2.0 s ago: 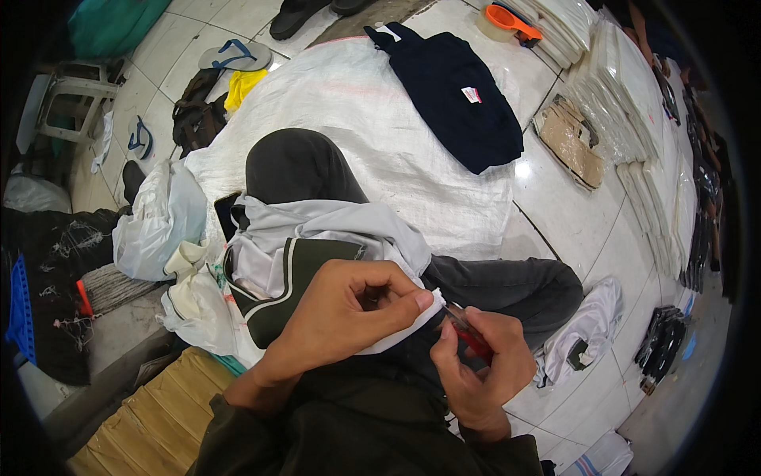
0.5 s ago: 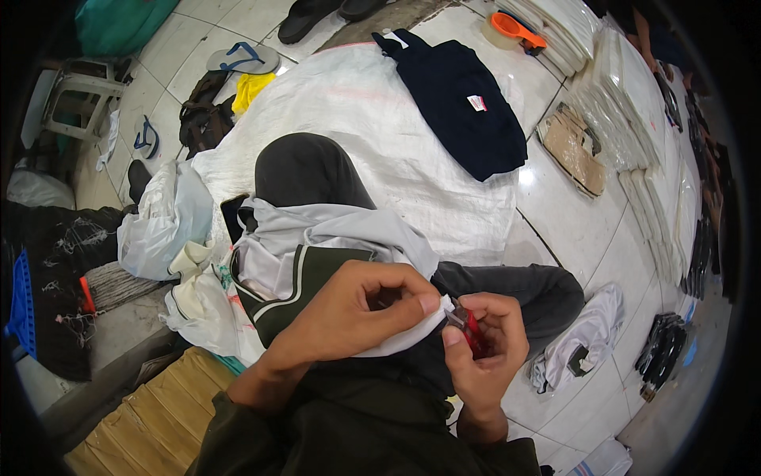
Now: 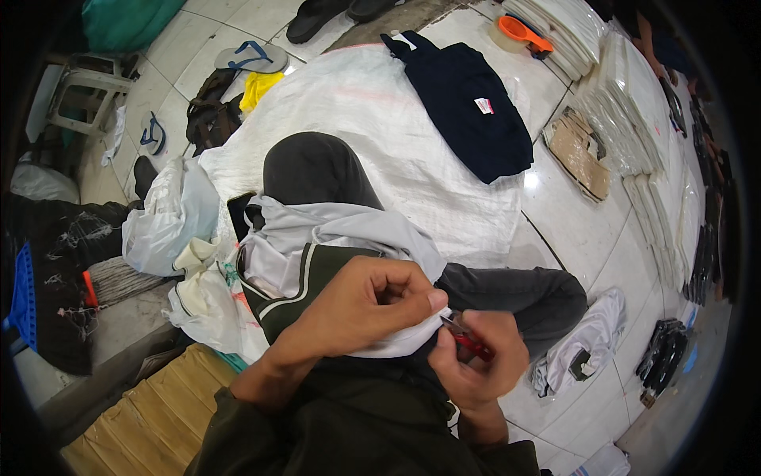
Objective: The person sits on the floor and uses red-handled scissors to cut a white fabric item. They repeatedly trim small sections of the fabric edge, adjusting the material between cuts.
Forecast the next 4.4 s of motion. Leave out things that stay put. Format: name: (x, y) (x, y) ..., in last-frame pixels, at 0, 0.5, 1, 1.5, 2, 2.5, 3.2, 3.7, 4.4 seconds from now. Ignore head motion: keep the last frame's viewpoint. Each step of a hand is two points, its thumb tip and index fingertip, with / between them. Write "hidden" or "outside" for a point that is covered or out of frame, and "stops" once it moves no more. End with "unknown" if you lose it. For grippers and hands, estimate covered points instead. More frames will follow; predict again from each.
red-handled thread snips: (466, 339) (457, 334) (469, 338) (477, 327) (459, 315) (623, 294) (372, 339) (416, 333) (523, 245)
white polo shirt with green collar: (333, 267) (333, 265) (335, 267) (336, 266) (337, 258) (396, 258) (341, 242) (344, 241) (353, 246)
left hand: (439, 301)/(431, 313) (440, 301)/(435, 310) (442, 307)/(440, 314) (442, 309)/(438, 315) (428, 331)/(433, 274) (554, 263)/(547, 208) (342, 301)/(334, 271) (375, 298)/(384, 279) (413, 302)/(416, 284)
right hand: (444, 326)/(469, 308) (441, 325)/(467, 312) (437, 330)/(464, 313) (441, 330)/(469, 306) (418, 311)/(432, 287) (591, 247)/(602, 253) (371, 314)/(365, 298) (391, 320)/(383, 289) (483, 223)/(477, 224)

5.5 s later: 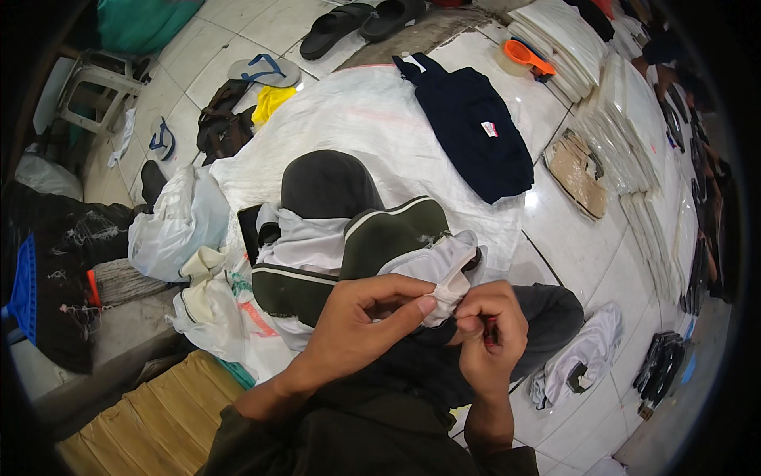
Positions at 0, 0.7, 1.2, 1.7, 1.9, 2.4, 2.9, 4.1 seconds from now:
red-handled thread snips: (490, 333) (496, 325) (503, 318) (488, 346) (492, 325) (592, 327) (436, 256) (486, 277)
white polo shirt with green collar: (363, 259) (364, 259) (362, 262) (362, 260) (366, 265) (349, 301) (274, 254) (329, 242)
left hand: (426, 305)/(433, 295) (433, 313)/(437, 298) (435, 304)/(432, 304) (431, 297)/(438, 294) (455, 308)/(469, 280) (334, 300)/(321, 282) (355, 265)/(346, 234) (432, 264)/(439, 237)
right hand: (450, 308)/(463, 309) (451, 300)/(461, 293) (468, 300)/(471, 300) (448, 315)/(473, 296) (460, 300)/(474, 288) (582, 306)/(573, 295) (410, 245)/(401, 249) (460, 269)/(493, 244)

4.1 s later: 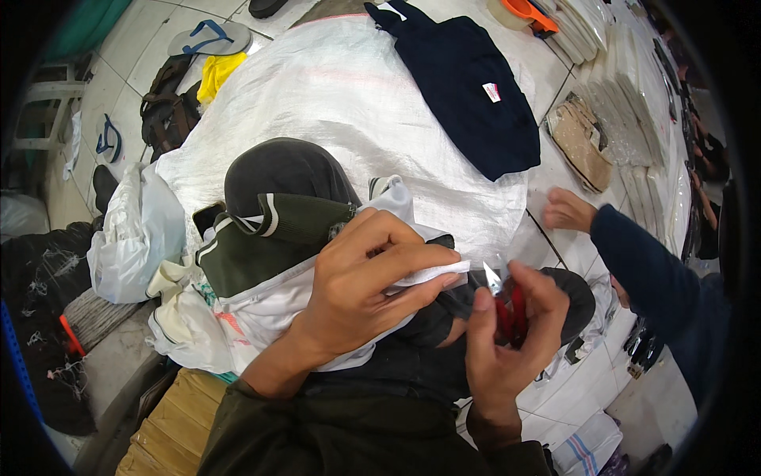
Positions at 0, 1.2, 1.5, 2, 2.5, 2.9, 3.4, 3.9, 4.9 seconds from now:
red-handled thread snips: (508, 305) (492, 317) (490, 316) (485, 303) (468, 290) (479, 309) (517, 329) (526, 318) (504, 345)
white polo shirt with green collar: (303, 268) (302, 269) (301, 269) (301, 267) (301, 267) (305, 265) (312, 285) (316, 287) (317, 289)
left hand: (437, 280)/(449, 253) (436, 281)/(452, 259) (436, 280)/(452, 260) (434, 276)/(449, 254) (435, 275)/(448, 253) (432, 278)/(447, 263) (445, 308)/(468, 290) (468, 320)/(481, 298) (460, 309)/(485, 295)
right hand: (474, 290)/(518, 263) (459, 302)/(492, 282) (460, 300)/(492, 280) (453, 289)/(484, 263) (450, 280)/(472, 266) (456, 291)/(486, 273) (472, 306)/(486, 283) (498, 297)/(506, 281) (478, 329)/(510, 314)

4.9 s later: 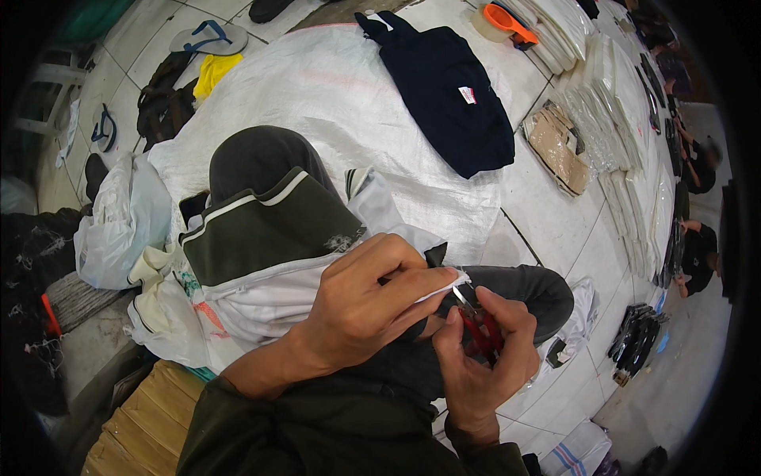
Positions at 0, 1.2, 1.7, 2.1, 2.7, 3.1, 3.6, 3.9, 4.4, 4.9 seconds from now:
red-handled thread snips: (478, 324) (485, 322) (483, 320) (484, 322) (492, 320) (488, 335) (513, 307) (506, 304) (484, 322) (483, 321)
right hand: (451, 309)/(482, 291) (454, 306)/(490, 288) (454, 305)/(485, 287) (456, 303)/(487, 285) (455, 305)/(496, 282) (457, 298)/(475, 281) (468, 294)/(484, 285) (474, 290)/(514, 266) (453, 308)/(485, 288) (455, 306)/(485, 288)

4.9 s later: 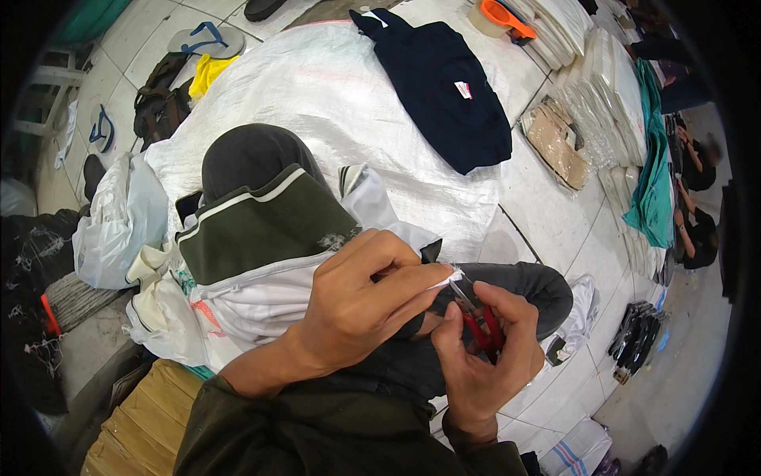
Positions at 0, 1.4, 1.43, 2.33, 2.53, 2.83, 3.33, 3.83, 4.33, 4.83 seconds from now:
red-handled thread snips: (478, 320) (468, 301) (468, 301) (473, 300) (503, 301) (493, 325) (516, 289) (475, 318) (469, 322) (467, 315)
left hand: (423, 287)/(449, 263) (429, 302)/(448, 277) (428, 302)/(448, 277) (432, 300)/(451, 279) (432, 297)/(448, 276) (428, 291)/(450, 269) (435, 299)/(443, 272) (436, 313)/(442, 270) (426, 298)/(426, 274) (421, 289)/(425, 279)
right hand: (449, 304)/(480, 286) (455, 311)/(471, 281) (456, 311)/(466, 279) (475, 316)/(475, 274) (505, 289)/(517, 257) (450, 303)/(473, 285) (490, 251)/(497, 252) (446, 306)/(478, 283) (443, 314)/(473, 294) (442, 299)/(470, 283)

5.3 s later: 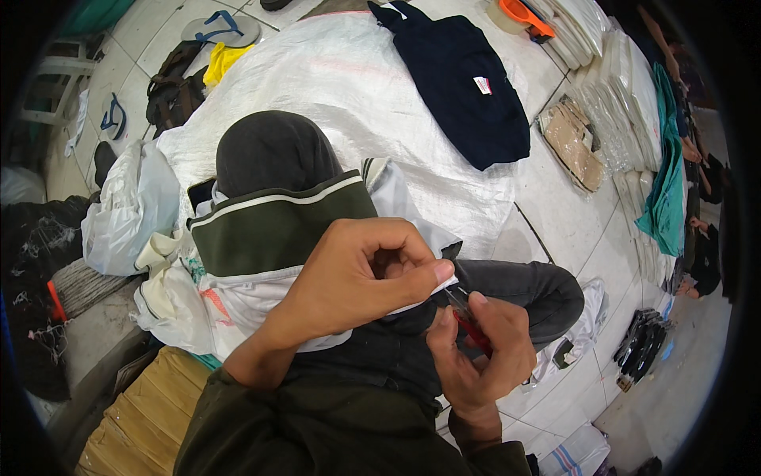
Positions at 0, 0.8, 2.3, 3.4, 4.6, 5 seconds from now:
red-handled thread snips: (468, 324) (487, 306) (472, 322) (463, 319) hidden (457, 322)
left hand: (438, 276)/(429, 282) (435, 272)/(417, 282) (433, 277)/(419, 286) (440, 281)/(435, 288) (439, 280)/(431, 290) (423, 336)/(412, 283)
right hand: (443, 311)/(474, 297) (450, 289)/(488, 271) (438, 313)/(472, 291) (435, 299)/(470, 290) (401, 332)/(422, 333) (402, 320)/(420, 288)

